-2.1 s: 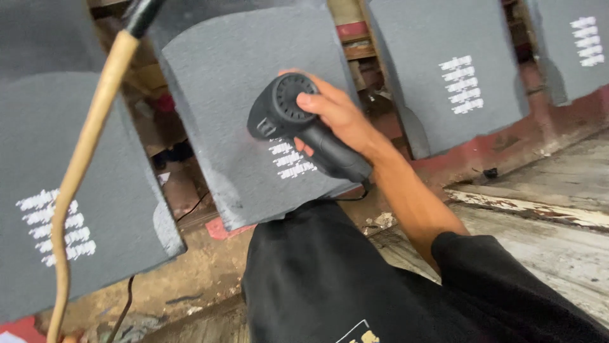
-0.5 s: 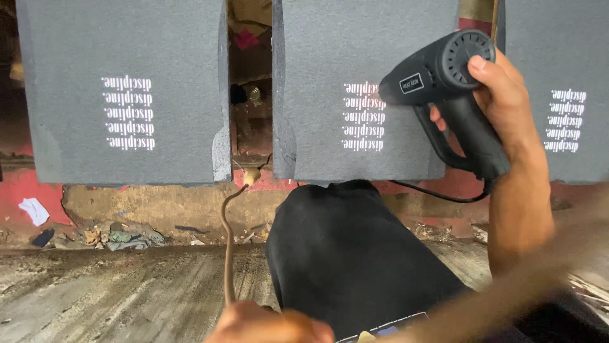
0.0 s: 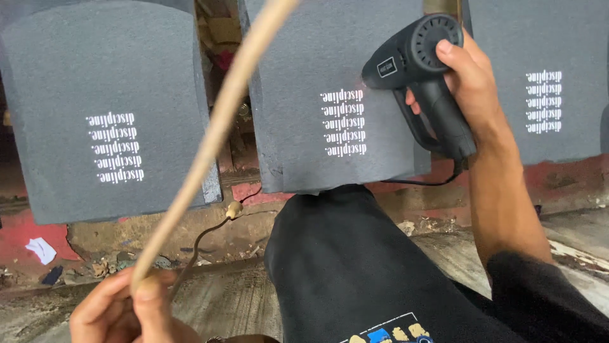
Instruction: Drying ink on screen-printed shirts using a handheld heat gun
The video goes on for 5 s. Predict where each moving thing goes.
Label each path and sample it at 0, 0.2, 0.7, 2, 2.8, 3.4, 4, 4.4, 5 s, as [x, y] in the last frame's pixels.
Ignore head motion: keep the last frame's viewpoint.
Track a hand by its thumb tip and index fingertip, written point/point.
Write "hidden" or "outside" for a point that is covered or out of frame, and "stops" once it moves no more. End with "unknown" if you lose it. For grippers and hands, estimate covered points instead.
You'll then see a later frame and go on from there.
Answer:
black heat gun: [423, 78] [436, 109] [423, 105] [424, 119] [440, 133] [435, 136] [409, 146] [396, 157] [404, 165]
beige extension cord: [195, 176] [127, 178] [168, 171] [160, 183] [246, 229] [181, 168] [192, 179] [199, 179] [182, 174]
left hand: [142, 276]/[125, 277] [110, 283]/[106, 288] [114, 288]/[110, 287] [123, 298]/[121, 296] [231, 194]/[227, 189] [147, 276]/[143, 269] [156, 277]/[148, 274] [157, 278]/[148, 273] [146, 282]/[137, 278]
right hand: [438, 47]/[424, 46] [441, 80]/[423, 67] [432, 81]/[414, 59] [426, 97]/[409, 73] [438, 113]/[420, 84] [435, 121]/[415, 93] [409, 133]/[387, 103] [396, 148]/[371, 118] [405, 158]/[380, 127]

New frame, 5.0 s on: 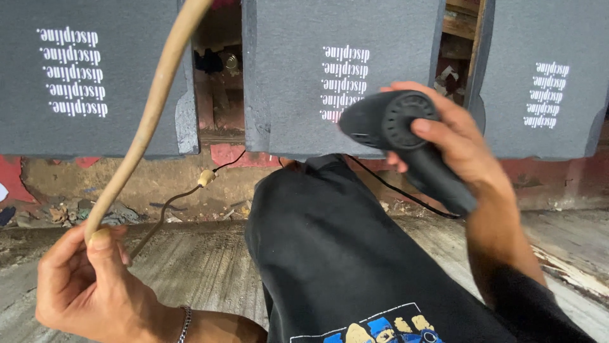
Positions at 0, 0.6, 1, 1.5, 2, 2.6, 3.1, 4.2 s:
black heat gun: [407, 139] [395, 121] [171, 82] outside outside outside outside outside
beige extension cord: [152, 114] [86, 117] outside outside outside outside outside outside
left hand: [98, 232]/[88, 226] outside outside outside outside outside outside outside
right hand: [411, 130]/[387, 93] [430, 93]/[410, 61] [183, 47]/[171, 39] outside outside outside outside outside

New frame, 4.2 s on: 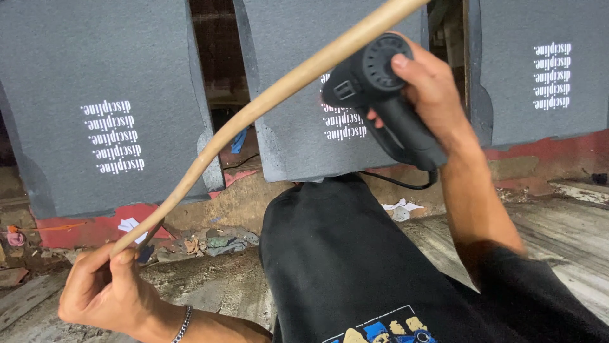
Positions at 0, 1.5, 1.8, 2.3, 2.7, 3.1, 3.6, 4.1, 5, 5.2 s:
black heat gun: [383, 91] [395, 116] [414, 124] [420, 126] [385, 147] [421, 149] [425, 147] [329, 120] outside [35, 116]
beige extension cord: [252, 112] [256, 120] [254, 121] [255, 124] [254, 123] [233, 118] [261, 120] [262, 169] [82, 220] [109, 232]
left hand: [122, 241]/[123, 242] [136, 248]/[129, 241] [135, 240]/[130, 233] [136, 230]/[131, 230] [137, 243]/[130, 238] [134, 237]/[137, 240] [158, 221]/[147, 225] [98, 245]/[86, 264] outside outside
right hand: [392, 61]/[374, 54] [403, 93]/[388, 67] [423, 97]/[409, 74] [430, 101]/[417, 79] [390, 123]/[370, 98] [429, 123]/[414, 100] [434, 125]/[421, 98] [365, 91]/[347, 73] outside outside/[20, 66]

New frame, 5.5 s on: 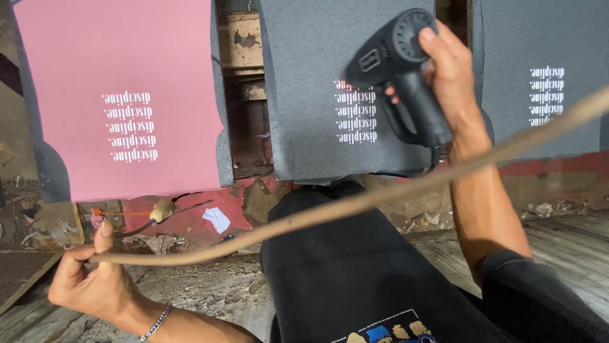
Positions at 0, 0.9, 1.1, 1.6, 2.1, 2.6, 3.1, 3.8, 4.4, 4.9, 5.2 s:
black heat gun: [402, 71] [401, 77] [439, 76] [412, 84] [387, 88] [415, 92] [431, 99] [438, 105] [438, 112] [407, 121] [432, 127]
beige extension cord: [343, 208] [353, 202] [355, 165] [355, 183] [353, 169] [354, 166] [355, 172] [357, 162] [352, 152] [353, 161] [354, 156]
left hand: [104, 222]/[105, 248] [115, 213]/[115, 241] [124, 211]/[118, 239] [124, 211]/[118, 237] [128, 204]/[122, 232] [135, 199]/[126, 224] [138, 197]/[129, 223] [141, 194]/[133, 218] [143, 191]/[133, 216] [144, 194]/[134, 221] [148, 190]/[137, 216]
right hand: [421, 32]/[409, 30] [420, 43]/[405, 41] [456, 43]/[441, 41] [429, 51]/[416, 42] [405, 56]/[390, 41] [432, 61]/[416, 57] [443, 66]/[428, 54] [451, 76]/[436, 68] [452, 84]/[441, 66] [419, 96]/[405, 77] [440, 101]/[430, 82]

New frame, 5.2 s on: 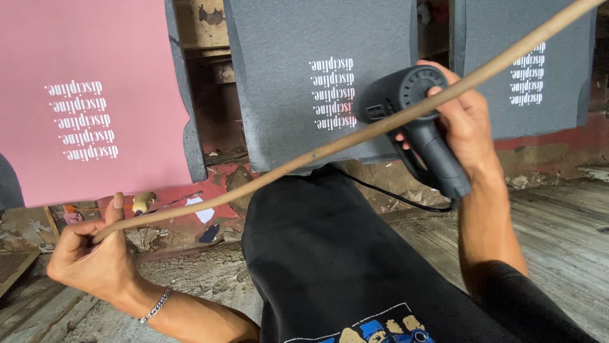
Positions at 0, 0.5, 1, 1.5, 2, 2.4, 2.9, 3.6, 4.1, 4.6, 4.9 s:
black heat gun: [417, 119] [414, 122] [387, 136] [385, 136] [435, 132] [267, 136] outside outside outside outside outside
beige extension cord: [338, 146] [337, 152] [330, 148] [332, 151] [331, 154] [235, 205] outside outside outside outside outside
left hand: [116, 195]/[106, 224] [118, 196]/[108, 226] [115, 199]/[109, 231] [116, 201]/[109, 229] [100, 212]/[93, 242] [1, 238]/outside outside outside outside outside outside
right hand: [425, 91]/[414, 69] [425, 96]/[414, 71] [398, 116]/[381, 89] [396, 114]/[378, 88] [456, 103]/[437, 82] [292, 94]/[269, 86] outside outside outside outside outside

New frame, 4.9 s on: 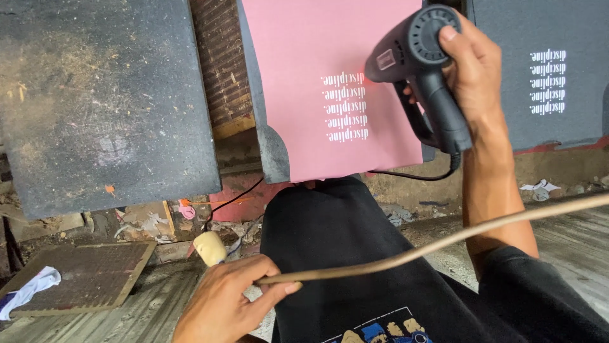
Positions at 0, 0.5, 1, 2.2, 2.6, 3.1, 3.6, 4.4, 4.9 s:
black heat gun: [423, 69] [394, 84] [381, 91] [388, 108] [426, 109] [410, 116] [387, 131] [411, 129] [365, 149]
beige extension cord: [423, 251] [414, 246] [415, 245] [418, 243] [419, 240] [419, 242] [420, 241] [417, 239] [432, 214]
left hand: [294, 284]/[274, 293] [282, 280]/[273, 286] [280, 282]/[273, 285] [281, 280]/[274, 285] stops
right hand: [437, 32]/[422, 36] [410, 48]/[393, 44] [399, 56]/[384, 60] [405, 78]/[387, 58] [442, 77]/[426, 65] [425, 86]/[408, 68] [403, 103]/[385, 81] [427, 103]/[412, 83] [371, 132]/[363, 105]

